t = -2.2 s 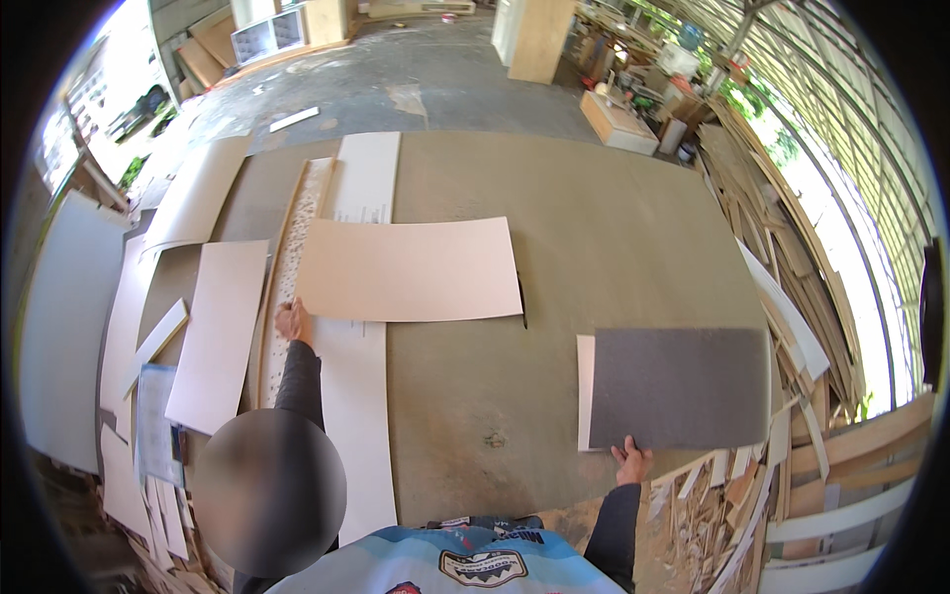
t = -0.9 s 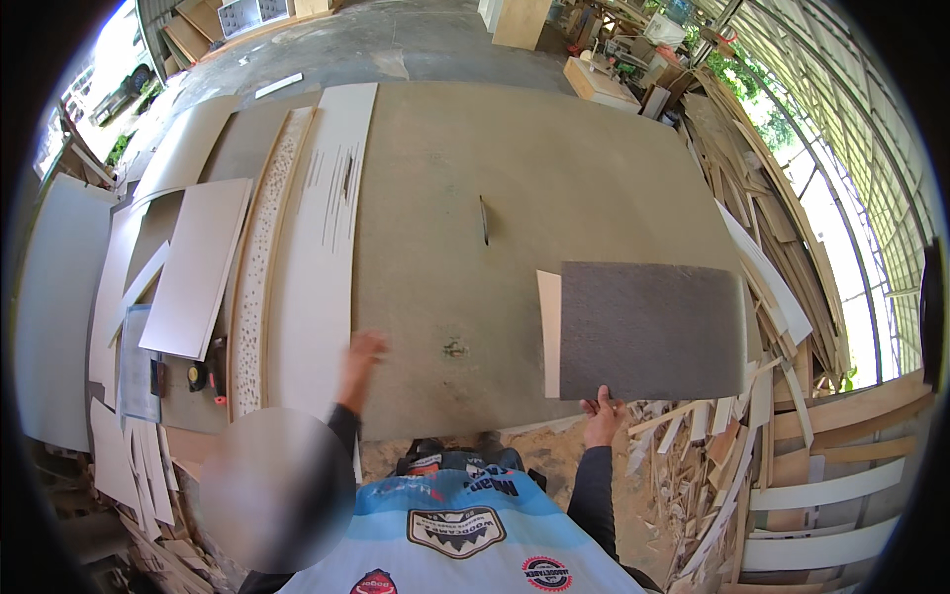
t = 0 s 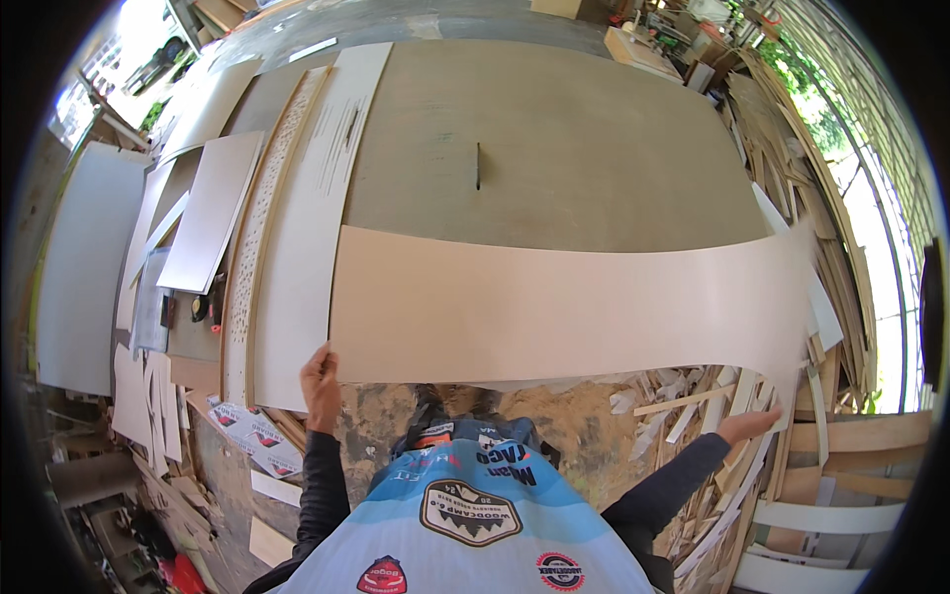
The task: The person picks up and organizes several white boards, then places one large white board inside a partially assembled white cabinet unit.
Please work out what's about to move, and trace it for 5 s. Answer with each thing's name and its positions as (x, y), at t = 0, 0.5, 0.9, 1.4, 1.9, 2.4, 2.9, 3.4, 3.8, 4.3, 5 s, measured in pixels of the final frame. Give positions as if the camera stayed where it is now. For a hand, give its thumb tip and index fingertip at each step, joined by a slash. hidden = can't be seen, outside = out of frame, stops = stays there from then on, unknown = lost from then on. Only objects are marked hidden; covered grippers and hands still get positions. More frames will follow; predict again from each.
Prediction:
long cream laminate sheet with dark back: (572, 312) (510, 326) (482, 332) (479, 320) (472, 293) (489, 284) (478, 269) (480, 256) (478, 248) (484, 244) (484, 196)
left hand: (332, 354)/(332, 340) (260, 370)/(260, 354) (282, 360)/(257, 329) (303, 385)/(304, 300) (303, 361)/(305, 276) (301, 347)/(303, 263) (304, 334)/(309, 251) (304, 322)/(309, 241) (304, 310)/(310, 230) unknown
right hand: (777, 406)/(783, 397) (717, 362)/(710, 359) (617, 389)/(613, 387) (594, 386)/(596, 390) (578, 362)/(583, 362) (564, 339)/(571, 350) (552, 323)/(577, 334) (546, 307)/(575, 322) (544, 295)/(572, 312) (541, 277)/(570, 295) (537, 237)/(564, 251)

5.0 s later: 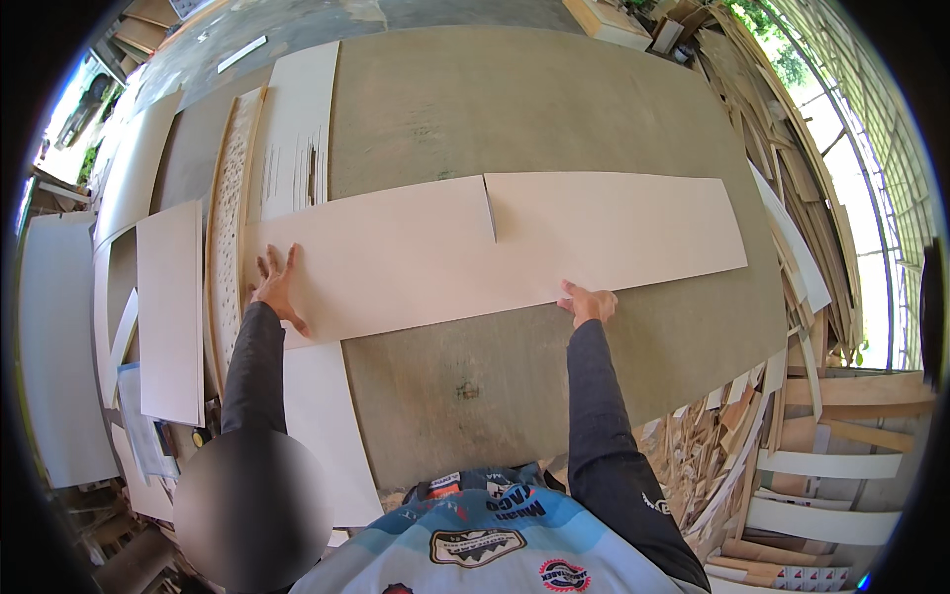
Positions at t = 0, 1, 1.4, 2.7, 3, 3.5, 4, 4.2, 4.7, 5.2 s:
long cream laminate sheet with dark back: (505, 245) (617, 180) (636, 198) (670, 323) (661, 319) (661, 309) (657, 304) (655, 303) (686, 303) (686, 299)
cream laminate panel stack: hidden (379, 205) (375, 198) (138, 283) (170, 323) stops
left hand: (303, 338)/(292, 244) (293, 275)/(291, 191) (295, 271)/(284, 196) (134, 415)/(131, 412) (190, 418)/(189, 415) (393, 400)/(401, 393) (569, 388)/(563, 377) (579, 410)/(573, 399) (654, 416)/(651, 416) (655, 391)/(649, 386)
right hand: (566, 283)/(594, 293) (558, 227)/(585, 237) (577, 244)/(600, 252) (621, 368)/(631, 369) (618, 370)/(631, 368) (640, 381)/(641, 376) (732, 352)/(734, 359) (731, 340)/(732, 348) (741, 337)/(742, 338) (695, 346)/(693, 342)

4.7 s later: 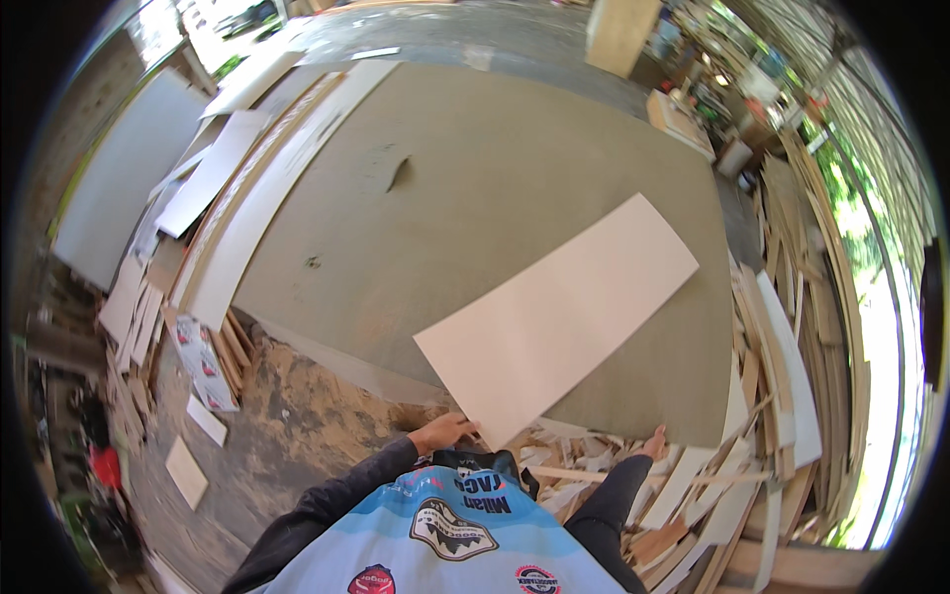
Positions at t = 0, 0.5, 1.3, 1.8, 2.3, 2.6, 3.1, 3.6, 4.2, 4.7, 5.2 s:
long cream laminate sheet with dark back: (557, 319) (547, 318) (249, 319) (120, 408) (118, 492) (109, 495) (85, 443) (75, 385) (100, 321) (109, 321) (106, 313)
left hand: (476, 424)/(480, 430) (481, 390)/(485, 390) (222, 446)/(224, 435) (193, 530)/(189, 523) (150, 536)/(152, 537) (137, 529)/(140, 530) (95, 468)/(97, 466) (77, 406)/(78, 403) (92, 364)/(96, 362) (117, 355)/(121, 356) (126, 340)/(126, 342)
right hand: (660, 427)/(665, 434) (568, 386)/(574, 387) (365, 318)/(353, 310) (157, 386)/(155, 384) (139, 453)/(143, 457) (175, 430)/(180, 427) (169, 412)/(175, 411) (148, 366)/(153, 366) (154, 373)/(160, 375) (141, 381)/(143, 386) (156, 379)/(157, 382)

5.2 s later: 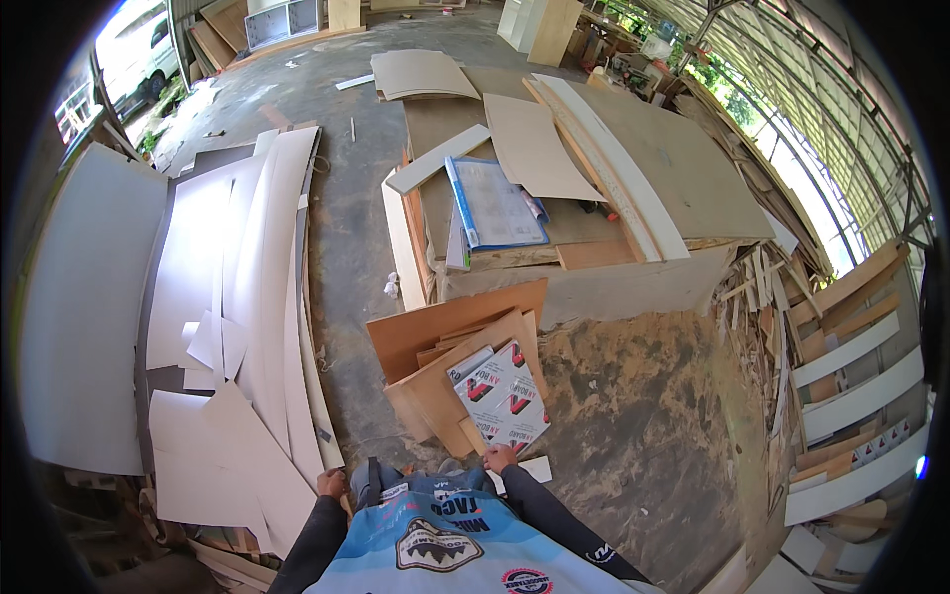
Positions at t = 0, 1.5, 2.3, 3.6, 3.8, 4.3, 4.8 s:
cream laminate panel stack: (536, 147) (536, 147) (536, 147) (524, 116) (502, 145) (478, 136) (473, 132)
left hand: (340, 471)/(344, 472) (271, 237)/(277, 238) (414, 78)/(419, 80) (503, 76)/(513, 75) (476, 93)/(484, 90) (451, 74)/(460, 73) (450, 73)/(455, 74)
right hand: (485, 451)/(485, 454) (561, 254)/(558, 263) (568, 238)/(580, 241) (496, 193)/(510, 201) (473, 242)/(485, 246) (471, 248)/(490, 258) (475, 242)/(495, 251)

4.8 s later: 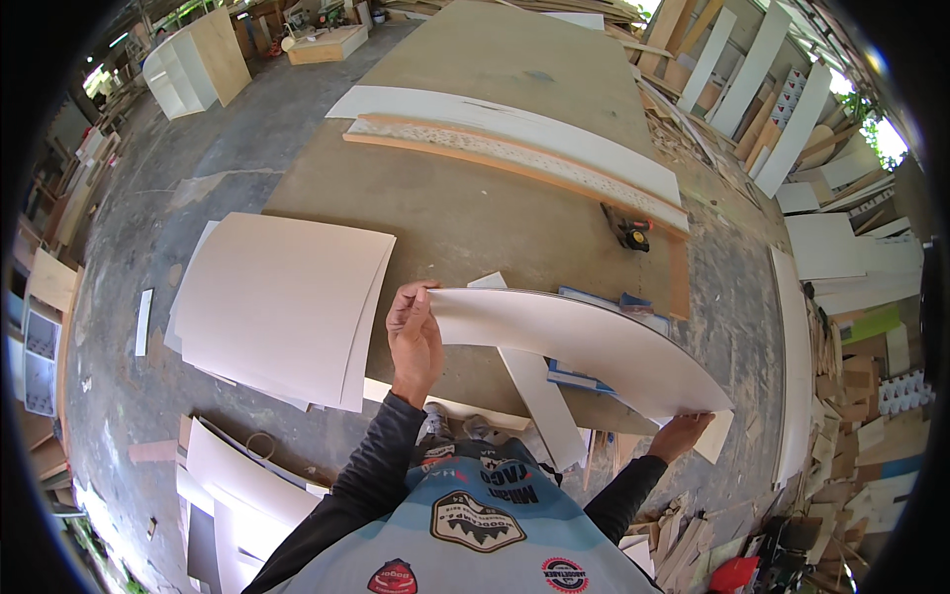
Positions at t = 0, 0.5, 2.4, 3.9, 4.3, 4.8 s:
cream laminate panel stack: (582, 342) (582, 345) (620, 367) (751, 478) (768, 436) (764, 403)
left hand: (418, 295)/(427, 289) (424, 298)/(427, 293) (483, 319)/(475, 293) (753, 457)/(750, 450) (766, 422)/(760, 416) (764, 399)/(756, 400)
right hand: (711, 416)/(706, 397) (706, 422)/(704, 404) (721, 454)/(712, 441) (654, 587)/(650, 586) (661, 557)/(656, 557) (754, 508)/(751, 511)

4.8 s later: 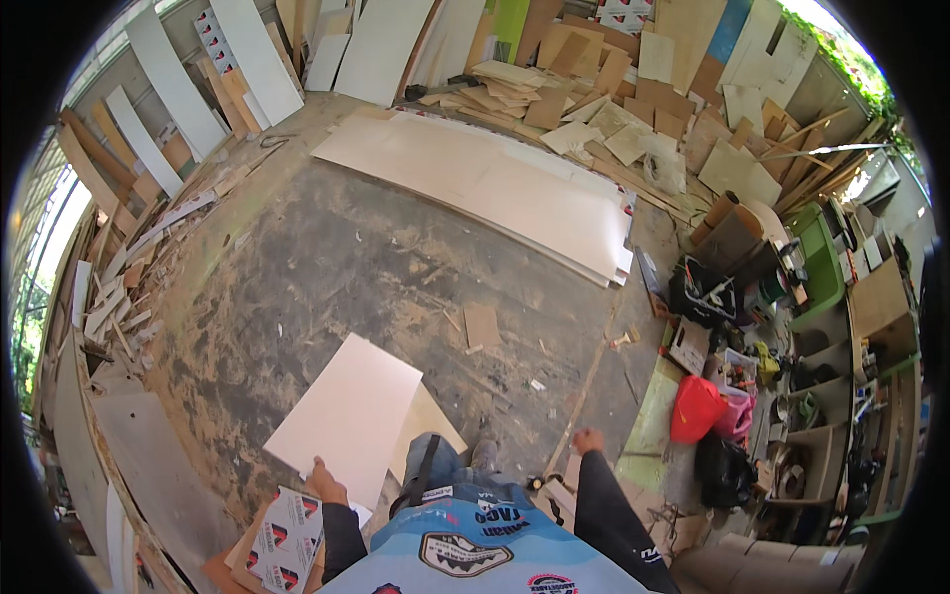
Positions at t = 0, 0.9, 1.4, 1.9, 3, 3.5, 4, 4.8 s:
cream laminate panel stack: (347, 420) (352, 288) (356, 306) (390, 319) (403, 307) (447, 338) (479, 349) (534, 543)
wide cream laminate sheet: (416, 156) (416, 156) (416, 156) (423, 163) (432, 150) (470, 132) (395, 164) (286, 467)
left hand: (312, 460)/(316, 464) (319, 309)/(310, 325) (329, 308)/(318, 332) (356, 306)/(346, 329) (395, 320)/(397, 346) (468, 367)/(471, 390) (537, 353)/(543, 363) (583, 501)/(584, 501)
right hand: (570, 432)/(572, 435) (493, 278)/(496, 280) (466, 210)/(467, 212) (473, 193)/(478, 198) (487, 175)/(491, 181) (473, 126)/(474, 126) (406, 134)/(402, 133) (266, 451)/(266, 455)

